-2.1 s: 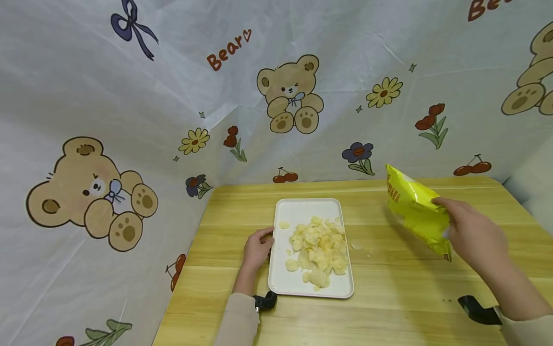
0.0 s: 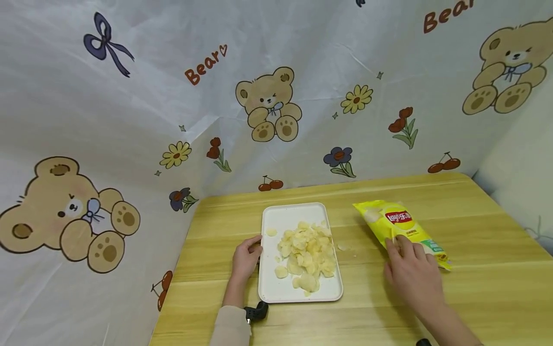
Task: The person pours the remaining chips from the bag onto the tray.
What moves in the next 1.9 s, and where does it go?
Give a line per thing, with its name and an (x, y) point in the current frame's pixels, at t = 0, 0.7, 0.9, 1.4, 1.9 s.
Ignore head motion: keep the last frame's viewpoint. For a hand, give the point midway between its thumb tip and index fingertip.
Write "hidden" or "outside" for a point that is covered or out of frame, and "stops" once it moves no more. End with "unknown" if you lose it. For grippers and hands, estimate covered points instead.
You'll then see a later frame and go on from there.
yellow chip bag: (400, 231) (387, 239) (387, 240) (393, 239) (396, 239)
right hand: (392, 255) (398, 247) (403, 243) (407, 245) (406, 247)

